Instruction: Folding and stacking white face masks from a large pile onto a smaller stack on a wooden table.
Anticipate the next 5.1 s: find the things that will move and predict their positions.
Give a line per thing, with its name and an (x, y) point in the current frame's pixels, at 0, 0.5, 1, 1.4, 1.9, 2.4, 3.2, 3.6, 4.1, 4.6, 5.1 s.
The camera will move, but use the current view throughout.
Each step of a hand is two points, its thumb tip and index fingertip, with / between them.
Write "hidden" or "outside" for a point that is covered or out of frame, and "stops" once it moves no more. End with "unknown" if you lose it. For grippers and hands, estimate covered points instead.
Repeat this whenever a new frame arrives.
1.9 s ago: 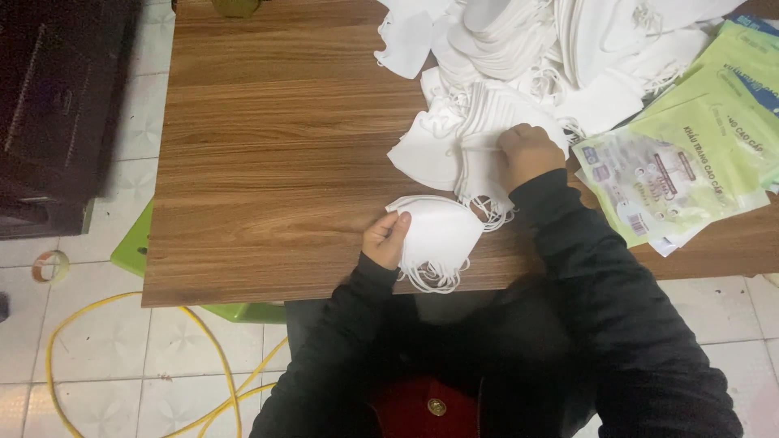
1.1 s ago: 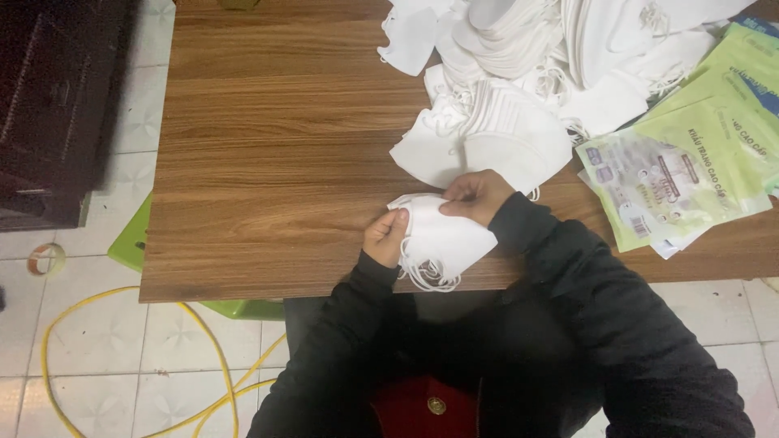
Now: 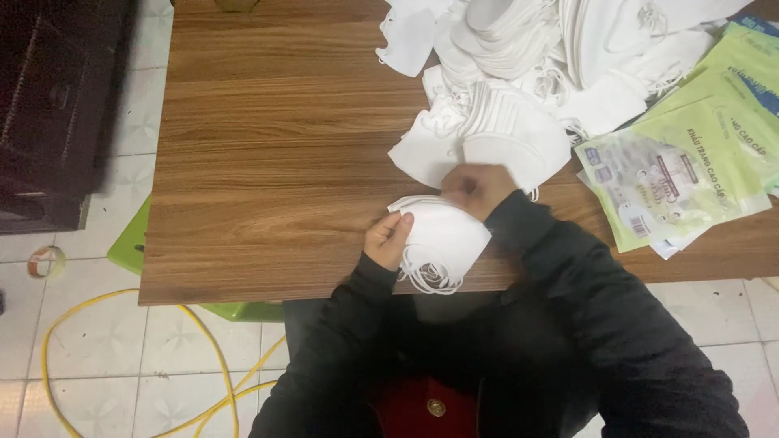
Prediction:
white face mask: (502, 157) (492, 171) (491, 171) (489, 147) (447, 234) (443, 238) hidden hidden hidden hidden hidden
white face mask: hidden hidden hidden hidden (500, 161) (500, 161) (489, 171) (492, 145) (449, 233) (446, 234) hidden
right hand: (441, 194)/(442, 185) (507, 157)/(513, 138) (506, 158)/(506, 151) (506, 131)/(515, 121) (441, 212)/(449, 204) (437, 216)/(444, 210) (499, 164)/(501, 144) (504, 127)/(517, 122) (438, 214)/(443, 205) (433, 214)/(439, 207) (470, 167)/(471, 160)

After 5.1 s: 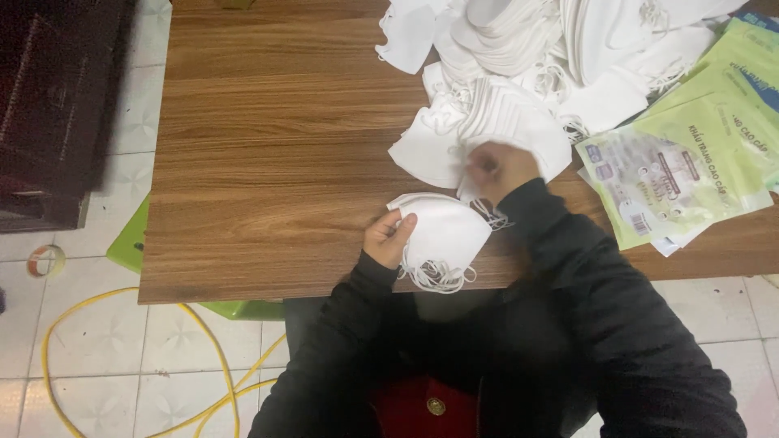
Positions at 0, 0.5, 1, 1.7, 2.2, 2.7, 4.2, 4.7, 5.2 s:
white face mask: (498, 162) (498, 162) (493, 173) (490, 172) (454, 226) (447, 229) hidden hidden hidden
white face mask: hidden hidden hidden hidden (505, 159) (505, 159) (491, 173) (497, 144) (450, 229)
right hand: (469, 165)/(470, 159) (499, 161)/(504, 146) (505, 160)/(509, 151) (504, 141)/(509, 132) (442, 209)/(446, 199) (438, 207)/(443, 200) (499, 164)/(502, 150) (521, 116)/(530, 111) (441, 205)/(444, 198)

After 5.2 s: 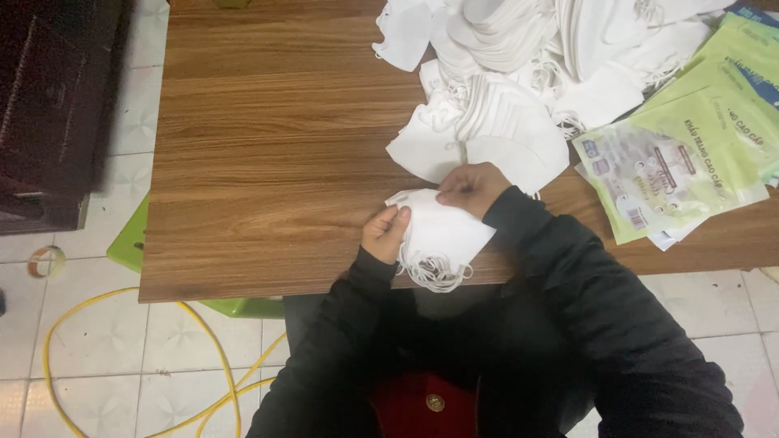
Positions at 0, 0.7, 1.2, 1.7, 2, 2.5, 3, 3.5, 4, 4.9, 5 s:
white face mask: (509, 158) (509, 158) (491, 170) (492, 139) (459, 216) (448, 230) (446, 233) hidden hidden hidden hidden
fanned bunch of white face masks: (502, 113) (502, 113) (502, 113) (502, 113) (502, 113) (502, 113) (502, 113) (502, 113) (500, 120) (477, 110) (481, 144)
right hand: (437, 203)/(441, 195) (431, 207)/(434, 201) (501, 158)/(513, 130) (506, 117)/(516, 115) (449, 198)/(456, 189) (437, 210)/(444, 203) (436, 204)/(440, 202) (450, 177)/(453, 160) (441, 165)/(439, 151) (518, 104)/(519, 65) (510, 125)/(506, 89)

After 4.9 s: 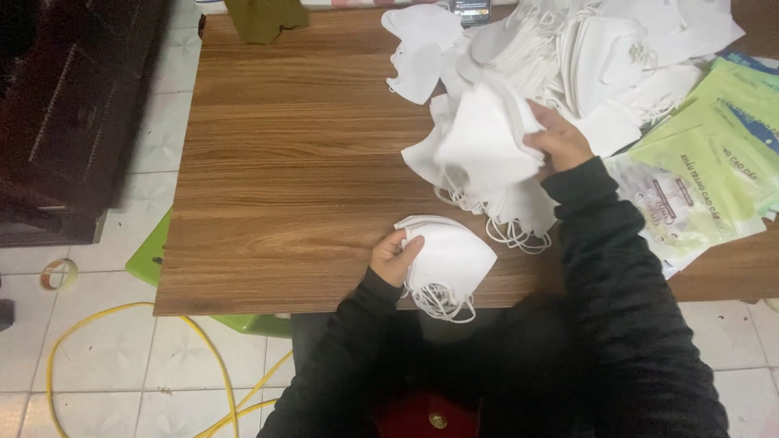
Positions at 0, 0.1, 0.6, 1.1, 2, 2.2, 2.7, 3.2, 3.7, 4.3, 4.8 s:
stack of white face masks: (448, 258) (449, 256) (445, 255) (423, 209) (438, 255) (437, 254) (438, 256) (443, 257) (432, 222) (416, 212) (412, 211)
fanned bunch of white face masks: (489, 137) (492, 168) (491, 173) (495, 153) stops
white face mask: hidden hidden hidden (492, 178) (446, 247) (444, 247) (440, 250) hidden hidden hidden hidden
white face mask: hidden hidden hidden hidden hidden hidden hidden (495, 165) (496, 163) (445, 200) (417, 205)
left hand: (421, 238)/(421, 231) (422, 237)/(422, 229) (421, 235)/(420, 228) (403, 185)/(399, 181) (405, 229)/(409, 221) (403, 229)/(410, 220) (416, 238)/(416, 227) (418, 237)/(419, 230) (401, 199)/(402, 189) (402, 185)/(388, 165) (402, 187)/(397, 181)
right hand: (524, 133)/(525, 98) (517, 152)/(513, 119) (484, 185)/(494, 155) (495, 161)/(502, 153) (444, 226)/(449, 223) (443, 226)/(447, 223) (441, 226)/(444, 224) (488, 168)/(505, 139) (491, 166)/(511, 132) (439, 183)/(446, 170) (412, 192)/(419, 179)

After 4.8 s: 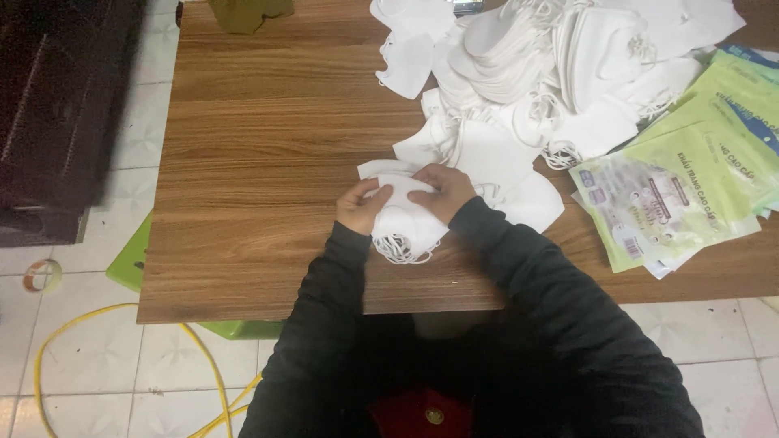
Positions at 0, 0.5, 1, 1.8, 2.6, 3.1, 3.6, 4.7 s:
stack of white face masks: (405, 212) (410, 200) (402, 188) (392, 165) stops
white face mask: hidden hidden hidden (492, 202) (444, 236) (446, 235) (442, 237) hidden
left hand: (394, 188)/(389, 182) (383, 179)/(382, 176) (369, 164)/(365, 163) (412, 206)/(411, 209) (407, 210)/(415, 206) stops
right hand: (405, 194)/(412, 180) (489, 166)/(504, 139) (495, 165)/(510, 137) (494, 185)/(495, 188) (442, 217)/(447, 219) (439, 217)/(445, 219) (436, 217)/(442, 216) (507, 158)/(515, 148)

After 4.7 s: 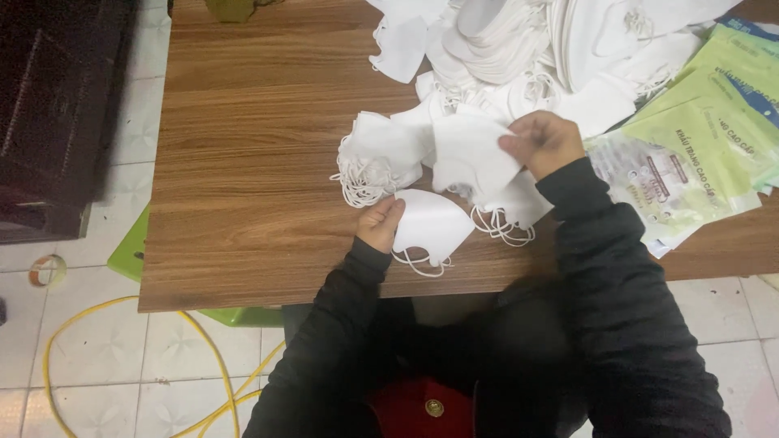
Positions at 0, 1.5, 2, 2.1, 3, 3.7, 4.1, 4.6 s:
white face mask: hidden (482, 150) (481, 153) (477, 152) (437, 215) hidden hidden hidden
white face mask: hidden hidden hidden hidden (528, 177) (510, 186) stops
right hand: (495, 141)/(504, 131) (484, 149)/(497, 130) (496, 154)/(508, 127) (494, 143)/(500, 133) (447, 198)/(454, 193) (524, 169)/(537, 151) (522, 174)/(532, 162) (518, 177)/(527, 164)

